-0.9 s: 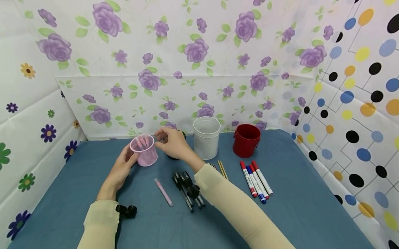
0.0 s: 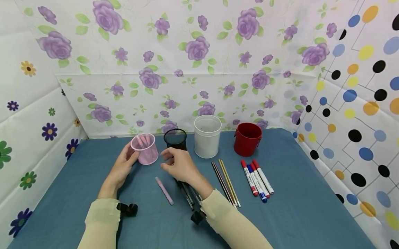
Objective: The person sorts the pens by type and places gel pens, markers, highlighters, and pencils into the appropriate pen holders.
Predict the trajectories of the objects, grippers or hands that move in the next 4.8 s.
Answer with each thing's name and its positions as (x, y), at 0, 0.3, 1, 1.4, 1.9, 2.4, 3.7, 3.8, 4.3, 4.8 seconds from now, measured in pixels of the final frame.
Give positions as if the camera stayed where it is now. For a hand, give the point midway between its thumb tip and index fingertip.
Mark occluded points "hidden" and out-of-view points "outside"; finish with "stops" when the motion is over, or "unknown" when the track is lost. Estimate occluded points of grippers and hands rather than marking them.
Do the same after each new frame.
pink highlighter pen: (164, 191) (164, 191) (164, 191) (164, 190) (163, 188) (162, 187) (162, 173) (162, 170) (164, 159) (163, 147)
right hand: (159, 159) (160, 161) (157, 172) (157, 179) (159, 186) (162, 186) (158, 168) (158, 166) (162, 155) (160, 141)

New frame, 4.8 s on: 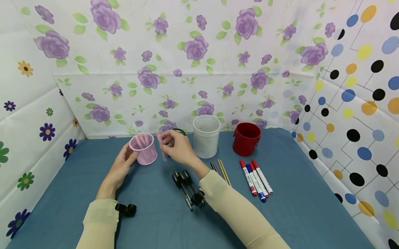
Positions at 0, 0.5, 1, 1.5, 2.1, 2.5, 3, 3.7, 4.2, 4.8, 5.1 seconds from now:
pink highlighter pen: (162, 147) (157, 136) (151, 130) (147, 129) (144, 135) (145, 137) (142, 142) (142, 142) hidden hidden hidden
right hand: (159, 141) (154, 130) (149, 126) (146, 125) (143, 131) (143, 132) (143, 134) (152, 131) (163, 132) (183, 137) (191, 139)

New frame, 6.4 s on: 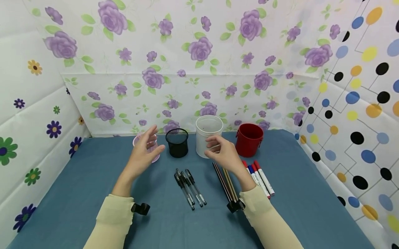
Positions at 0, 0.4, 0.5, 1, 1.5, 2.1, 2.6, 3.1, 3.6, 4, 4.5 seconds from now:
left hand: (160, 135) (168, 138) (169, 138) (172, 136) (170, 135) (169, 137) stops
right hand: (203, 146) (203, 147) (203, 147) (203, 148) (203, 148) (202, 149) (202, 150) (194, 155) (183, 172) (179, 180) (178, 184)

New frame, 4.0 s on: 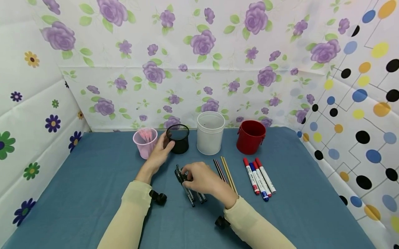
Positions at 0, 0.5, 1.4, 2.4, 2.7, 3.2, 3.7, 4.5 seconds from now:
black gel pen: (185, 181) (185, 181) (184, 179) (188, 178) (193, 168) (197, 154) (197, 140) (192, 122)
right hand: (180, 177) (178, 181) (184, 191) (189, 178) (194, 169) (196, 155) (195, 143) (190, 125)

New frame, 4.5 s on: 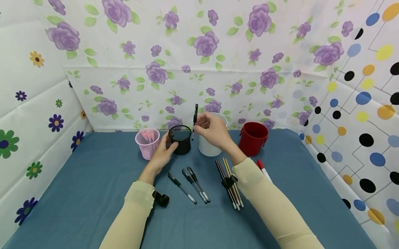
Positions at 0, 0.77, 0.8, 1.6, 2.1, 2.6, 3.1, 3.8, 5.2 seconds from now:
black gel pen: (195, 122) (185, 114) (184, 114) (180, 121) (181, 126) (181, 126) (176, 134) stops
right hand: (193, 126) (183, 115) (183, 115) (178, 121) (179, 126) (180, 127) (181, 129) (185, 143) (187, 170)

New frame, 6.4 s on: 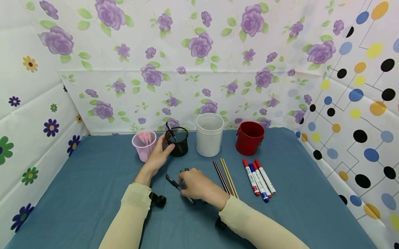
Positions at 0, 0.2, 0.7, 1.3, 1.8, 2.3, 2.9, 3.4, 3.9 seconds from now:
black gel pen: (180, 190) (180, 190) (181, 189) (188, 170) (190, 146) (187, 135) (183, 127) (179, 122) (177, 124)
right hand: (177, 187) (177, 188) (179, 187) (187, 169) (188, 147) (185, 136) (181, 128) (178, 122) (175, 124)

